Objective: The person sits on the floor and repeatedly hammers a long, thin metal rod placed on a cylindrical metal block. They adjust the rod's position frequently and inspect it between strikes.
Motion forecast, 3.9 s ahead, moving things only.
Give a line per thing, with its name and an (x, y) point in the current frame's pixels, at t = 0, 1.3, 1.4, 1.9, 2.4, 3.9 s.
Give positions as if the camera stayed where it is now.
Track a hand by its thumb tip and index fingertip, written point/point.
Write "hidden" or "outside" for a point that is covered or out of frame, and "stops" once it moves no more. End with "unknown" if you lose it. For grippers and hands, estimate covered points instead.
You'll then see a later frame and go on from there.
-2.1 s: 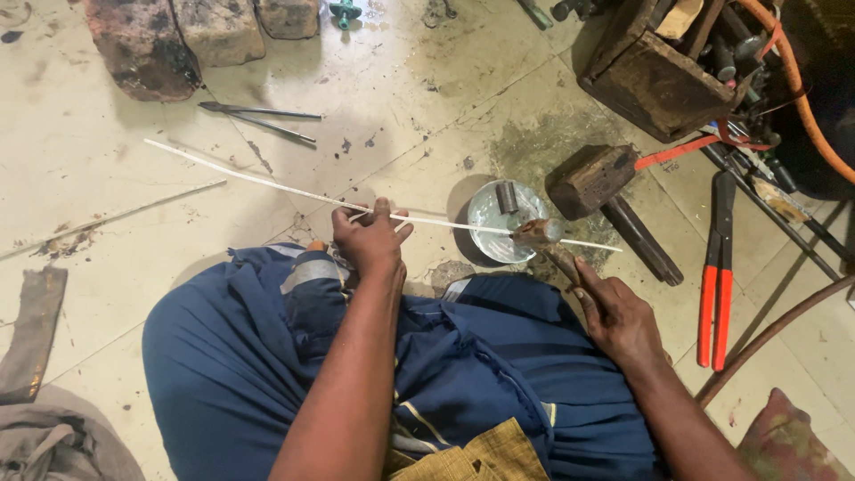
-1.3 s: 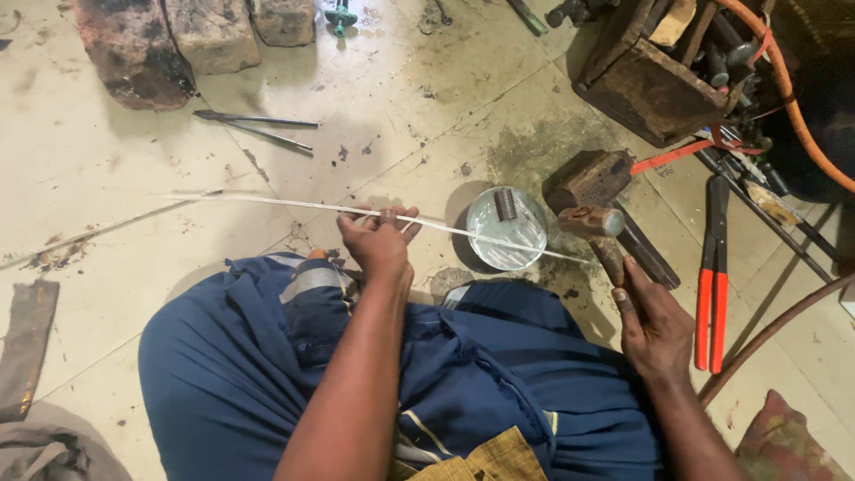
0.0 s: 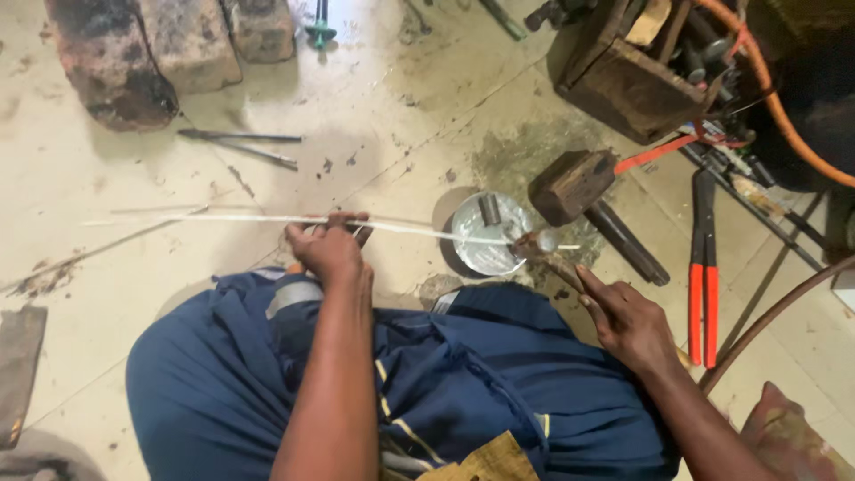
long thin silver rod: (331, 220) (329, 213) (321, 207) (336, 201) (315, 189) (333, 201)
small wooden-handled hammer: (577, 281) (533, 261) (544, 267) (557, 266) (545, 277) hidden
left hand: (340, 211)/(316, 214) (360, 206)/(334, 205) (361, 205)/(338, 203) (358, 196)/(339, 199) (359, 193)/(339, 195) (341, 193)/(322, 189)
right hand: (583, 300)/(580, 266) (542, 287)/(537, 248) (553, 293)/(550, 254) (559, 292)/(559, 253) (560, 303)/(554, 263) (581, 283)/(587, 252)

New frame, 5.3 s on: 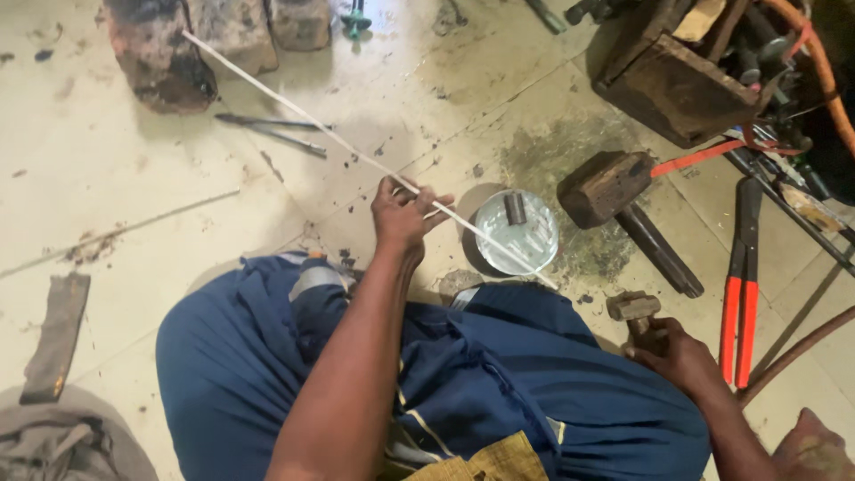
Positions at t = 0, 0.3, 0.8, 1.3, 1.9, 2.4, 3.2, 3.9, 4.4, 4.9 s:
long thin silver rod: (370, 162) (378, 172) (374, 200) (339, 211) (337, 210) (348, 160) (356, 194) (354, 185) (376, 143) (482, 131)
small wooden-handled hammer: (647, 341) (698, 303) (608, 279) (623, 285) (616, 286) (644, 296) (570, 275) (657, 287) (659, 338) (647, 344)
left hand: (430, 192)/(414, 186) (435, 200)/(423, 193) (437, 215)/(424, 216) (403, 217)/(388, 219) (401, 213)/(387, 212) (428, 202)/(417, 194) (435, 216)/(422, 215) (436, 216)/(424, 210) (447, 197)/(433, 195) (507, 175)/(485, 170)
right hand: (628, 349)/(650, 319) (683, 302)/(690, 278) (591, 283)/(605, 246) (611, 283)/(621, 253) (611, 287)/(615, 261) (628, 287)/(636, 261) (558, 277)/(562, 243) (626, 285)/(637, 255) (633, 332)/(634, 304) (527, 304)/(526, 279)

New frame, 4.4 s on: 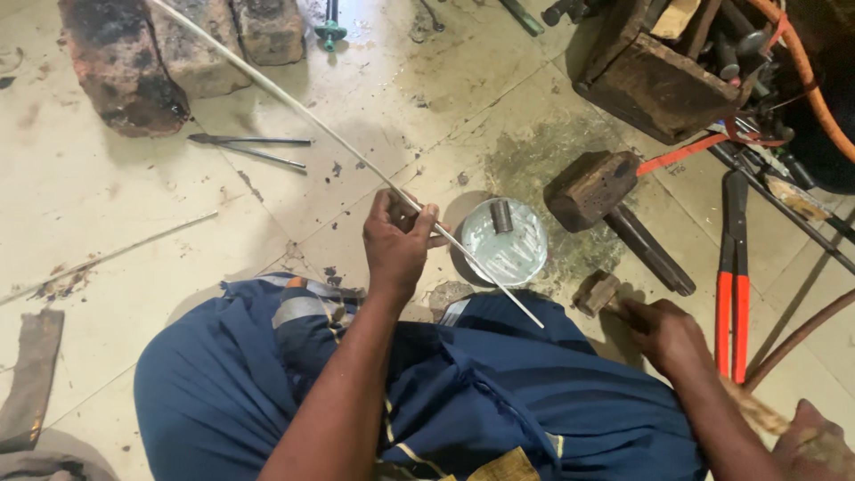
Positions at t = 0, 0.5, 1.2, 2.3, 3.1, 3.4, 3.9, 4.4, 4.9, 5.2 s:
long thin silver rod: (358, 155) (465, 137) (511, 126) (472, 139) (475, 150) (467, 154) (472, 157) stops
small wooden-handled hammer: (655, 334) (643, 344) (643, 344) (643, 344) (643, 344) (643, 344) (643, 344) (662, 347) (606, 277) (583, 272)
small dark steel die block: (501, 216) (501, 216) (490, 241) stops
left hand: (434, 206)/(419, 204) (493, 180)/(470, 176) (499, 270)/(491, 222) (507, 204)/(493, 187) (503, 197)/(490, 180) (494, 197)/(481, 184) (494, 202)/(486, 183) (505, 200)/(494, 178) (498, 205)/(489, 186) (498, 206)/(485, 179)
right hand: (628, 329)/(628, 301) (520, 310)/(519, 284) (558, 310)/(536, 306) (510, 307)/(516, 278) (520, 320)/(519, 291) (514, 321)/(512, 292) (519, 329)/(521, 298) (643, 353)/(645, 319) (608, 299)/(617, 243) (600, 308)/(599, 256)

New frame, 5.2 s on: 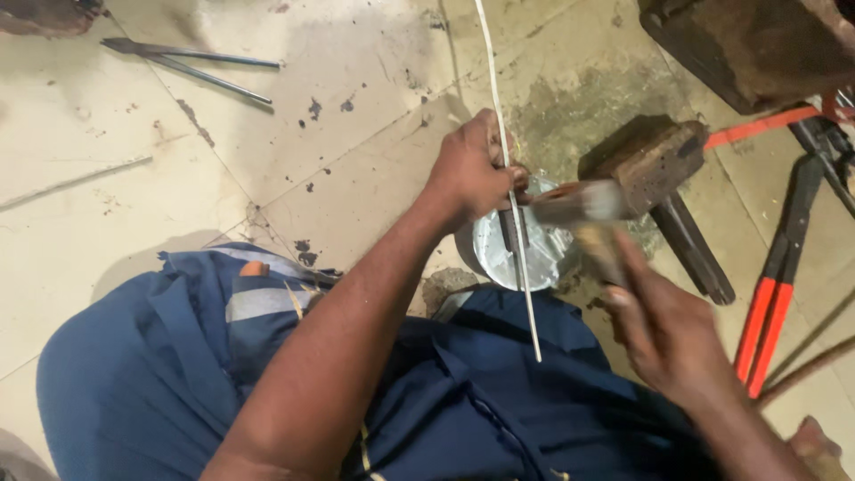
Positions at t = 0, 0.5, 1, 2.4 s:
long thin silver rod: (497, 104) (504, 112) (509, 118) (498, 107)
small wooden-handled hammer: (611, 267) (730, 249) hidden (610, 269)
right hand: (619, 306)/(629, 244) (671, 309)/(674, 254) (660, 334)/(667, 273) (613, 313)/(616, 274)

